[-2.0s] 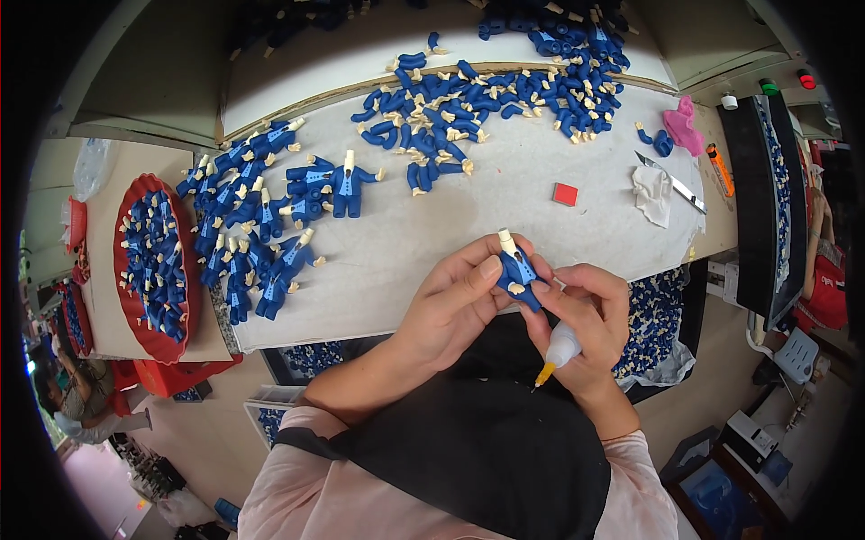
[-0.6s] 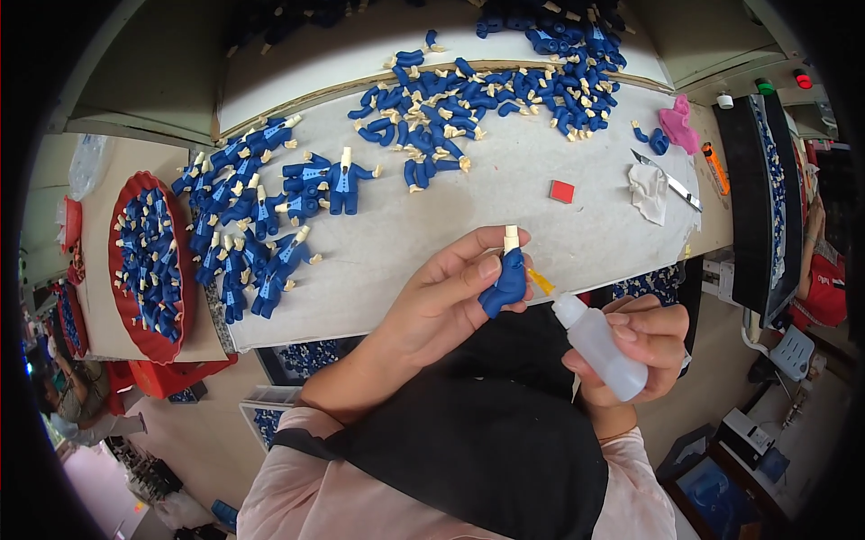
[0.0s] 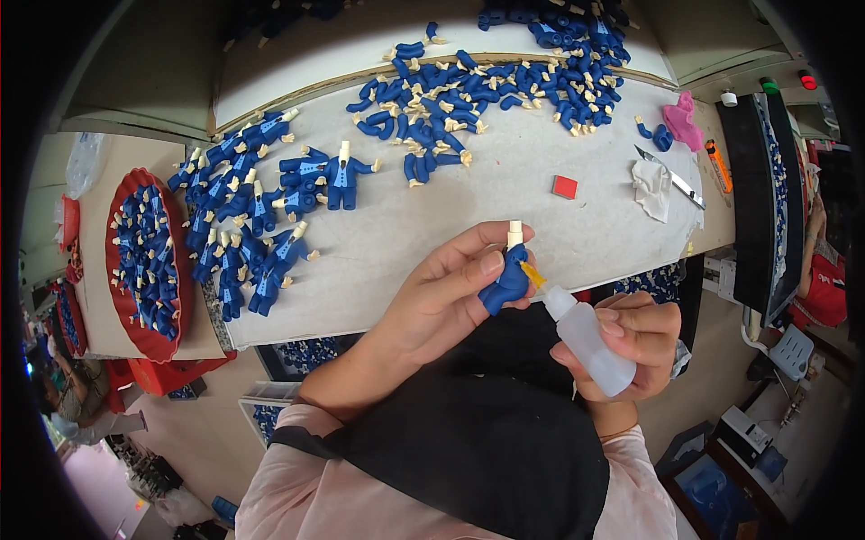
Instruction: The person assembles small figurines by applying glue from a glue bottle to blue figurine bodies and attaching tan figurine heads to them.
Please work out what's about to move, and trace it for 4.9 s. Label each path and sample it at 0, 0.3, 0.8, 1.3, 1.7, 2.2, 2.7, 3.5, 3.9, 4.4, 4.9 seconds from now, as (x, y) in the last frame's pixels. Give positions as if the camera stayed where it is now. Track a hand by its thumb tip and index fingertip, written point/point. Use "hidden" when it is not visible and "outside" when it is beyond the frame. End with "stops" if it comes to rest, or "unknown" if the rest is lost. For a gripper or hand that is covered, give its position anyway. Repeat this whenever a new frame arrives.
translucent glue bottle with yellow nozzle: (589, 342) (591, 340) (580, 339) (579, 341) (587, 332) (538, 220) (472, 162) (642, 256) (630, 284) (621, 261) (609, 276)
blue suited figurine body: (510, 275) (510, 275) (504, 268) (502, 258) (508, 261) (393, 227) (341, 190) (540, 244) (530, 252) stops
blue figurine arm with tan hand: (450, 158) (450, 158) (450, 158) (450, 158) (450, 158) hidden hidden (611, 234) (583, 250) (574, 231) (574, 229)
left hand: (494, 256)/(527, 231) (494, 256)/(526, 231) (493, 256)/(507, 222) (500, 261)/(505, 226) (503, 264)/(511, 227) (376, 226)/(377, 187) (316, 201)/(317, 161) (519, 230)/(537, 199) (517, 242)/(528, 208) (523, 249)/(541, 217) (523, 242)/(539, 211)
right hand: (543, 352)/(603, 329) (539, 351)/(606, 327) (534, 345)/(593, 330) (534, 349)/(595, 325) (544, 343)/(600, 316) (524, 236)/(542, 206) (468, 175)/(471, 153) (592, 243)/(593, 228) (576, 260)/(583, 242) (574, 245)/(580, 228) (566, 246)/(582, 229)

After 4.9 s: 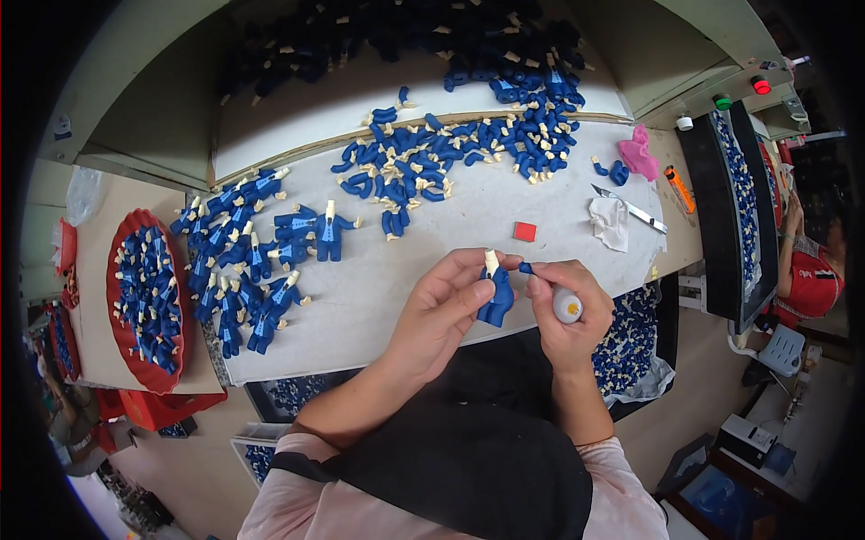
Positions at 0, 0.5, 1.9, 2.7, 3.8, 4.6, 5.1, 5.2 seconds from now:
translucent glue bottle with yellow nozzle: (568, 306) (564, 301) (555, 327) (541, 289) (606, 295) (560, 315) (550, 303) (550, 300)
blue suited figurine body: (497, 293) (497, 291) (498, 293) (490, 276) (489, 290) (501, 285) (497, 278) (498, 277)
blue figurine arm with tan hand: (526, 269) (531, 272) (509, 294) (497, 269) (482, 260) (529, 286) (517, 276) (517, 273)
left hand: (486, 283)/(499, 255) (486, 285)/(496, 258) (494, 301)/(491, 275) (490, 281)/(487, 257) (466, 267)/(497, 255) (500, 294)/(497, 271) (496, 282)/(497, 258) (496, 282)/(498, 256)
right hand: (527, 283)/(539, 267) (534, 282)/(541, 268) (518, 310)/(527, 291) (510, 287)/(516, 273) (562, 293)/(570, 262) (523, 297)/(529, 280) (516, 294)/(523, 276) (517, 291)/(523, 276)

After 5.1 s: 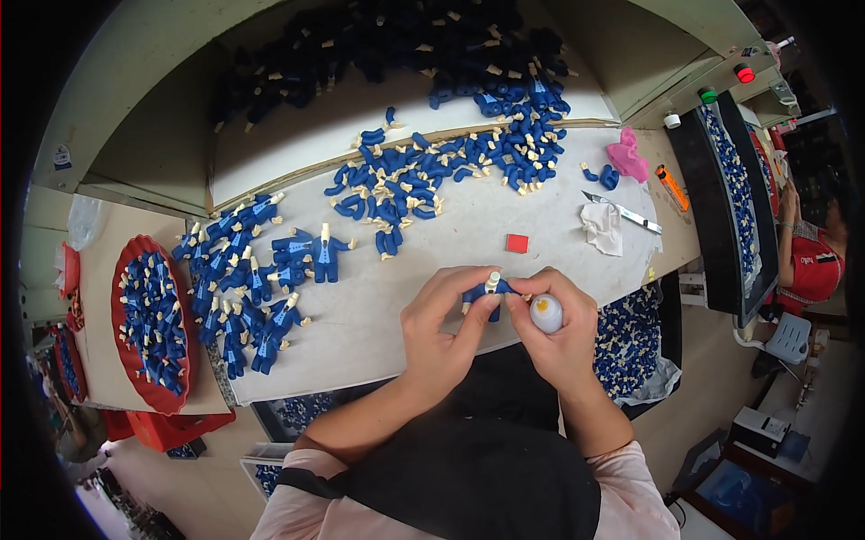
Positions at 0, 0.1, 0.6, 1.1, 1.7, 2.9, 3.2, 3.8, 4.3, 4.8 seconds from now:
translucent glue bottle with yellow nozzle: (546, 313) (546, 310) (565, 291) (566, 283) (526, 288) (551, 312) (551, 312) (552, 288) (553, 285) (564, 304)
blue suited figurine body: (492, 292) (493, 291) (509, 277) (513, 280) (499, 285) (497, 289) (499, 292) (443, 204) (456, 201) (512, 268)
blue figurine arm with tan hand: (510, 289) (510, 287) (528, 271) (534, 273) (502, 267) (519, 288) (519, 289) (465, 191) (486, 179) (534, 274)
left hand: (491, 296)/(491, 272) (491, 296)/(491, 271) (504, 303)/(496, 242) (514, 317)/(498, 244) (516, 312)/(492, 252) (497, 297)/(494, 272) (497, 296)/(495, 273) (446, 208)/(437, 163) (466, 201)/(454, 142) (508, 283)/(508, 243)
right hand: (512, 307)/(518, 288) (512, 303)/(518, 288) (527, 280)/(531, 273) (525, 275)/(527, 270) (518, 279)/(505, 279) (515, 300)/(523, 285) (514, 300)/(523, 288) (505, 288)/(517, 251) (517, 272)/(525, 255) (525, 287)/(538, 266)

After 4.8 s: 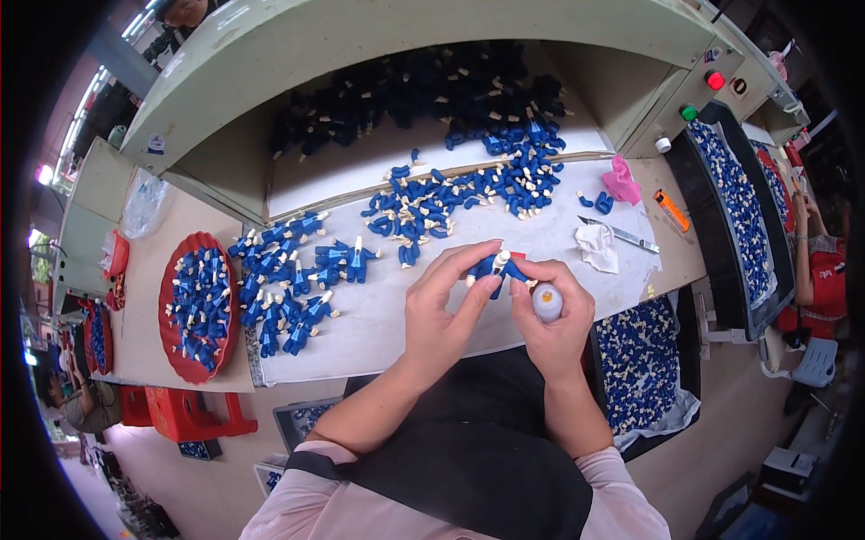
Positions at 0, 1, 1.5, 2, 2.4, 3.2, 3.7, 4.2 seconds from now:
translucent glue bottle with yellow nozzle: (546, 301) (559, 287) (562, 280) (578, 318) (587, 309) (570, 304) (557, 320) (541, 331)
blue suited figurine body: (499, 269) (508, 262) (511, 269) (513, 265) (515, 274) (522, 276) (514, 281) (508, 277)
blue figurine arm with tan hand: (519, 275) (523, 261) (526, 262) (530, 252) (528, 259) (542, 270) (532, 283) (502, 260)
left hand: (495, 281)/(494, 247) (512, 279)/(510, 240) (487, 254)/(516, 253) (488, 259)/(520, 248) (484, 268)/(520, 256) (496, 283)/(511, 263) (509, 297)/(513, 276) (490, 282)/(512, 265)
right hand: (512, 286)/(522, 268) (527, 272)/(527, 268) (532, 273)/(528, 267) (531, 309)/(552, 284) (544, 295)/(562, 276) (533, 291)/(542, 273) (523, 304)/(533, 287) (494, 320)/(529, 280)

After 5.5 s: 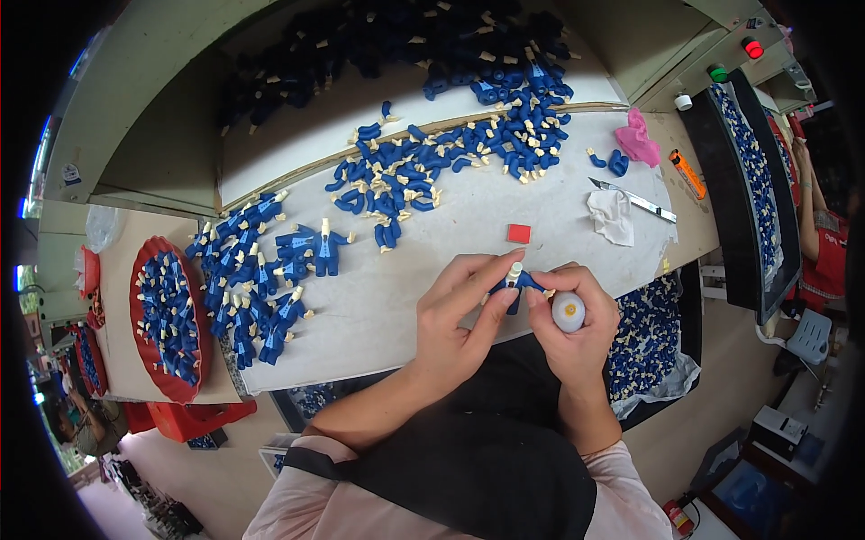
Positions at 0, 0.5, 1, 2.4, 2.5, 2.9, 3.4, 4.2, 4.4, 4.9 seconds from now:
translucent glue bottle with yellow nozzle: (568, 312) (565, 304) (563, 298) (589, 280) (593, 274) (562, 141) (473, 149) (460, 112) (640, 124) (743, 37)
blue suited figurine body: (514, 283) (446, 290) (337, 288) (315, 289) stops
blue figurine arm with tan hand: (534, 285) (464, 296) hidden (332, 291) stops
blue suited figurine body: hidden hidden hidden (438, 78) (411, 87) (392, 203) (350, 230) (336, 196) (428, 110) outside
left hand: (505, 292)/(514, 255) (459, 297)/(465, 257) (350, 281)/(345, 259) (441, 93)/(432, 67) (423, 97)/(418, 76) (367, 202)/(375, 159) (332, 236)/(331, 202) (323, 203)/(316, 154) (412, 110)/(410, 47) unknown
right hand: (527, 294)/(539, 282) (525, 301)/(532, 262) (528, 290)/(532, 262) (558, 270)/(561, 255) (561, 256)/(565, 242) (542, 138)/(550, 125) (462, 153)/(456, 134) (433, 122)/(445, 104) (554, 92)/(557, 79) outside

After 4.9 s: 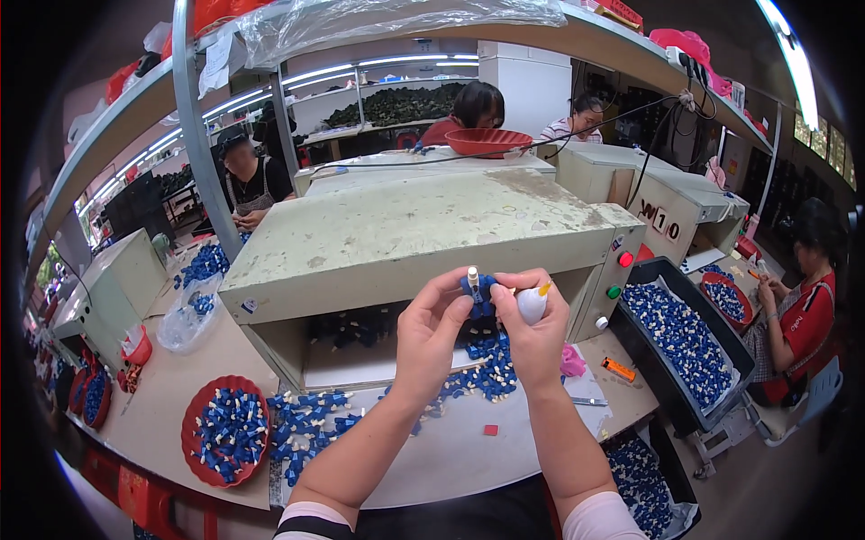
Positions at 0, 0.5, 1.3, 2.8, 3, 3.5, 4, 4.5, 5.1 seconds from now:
translucent glue bottle with yellow nozzle: (531, 304) (534, 306) (563, 314) (529, 447) (527, 456) (502, 468) stops
blue suited figurine body: (478, 296) (481, 298) (511, 312) (464, 449) stops
blue figurine arm with tan hand: (491, 281) (492, 286) (526, 301) (468, 406) stops
left hand: (467, 299)/(469, 271) (474, 301)/(477, 272) (510, 311)/(512, 287) (449, 443)/(466, 430) (451, 448)/(468, 435) (454, 449)/(469, 441) stops
right hand: (497, 291)/(500, 286) (498, 294)/(501, 291) (530, 303)/(530, 304) (519, 453)/(530, 435) (501, 467)/(537, 447) (475, 485)/(510, 461) (473, 486)/(506, 462) unknown

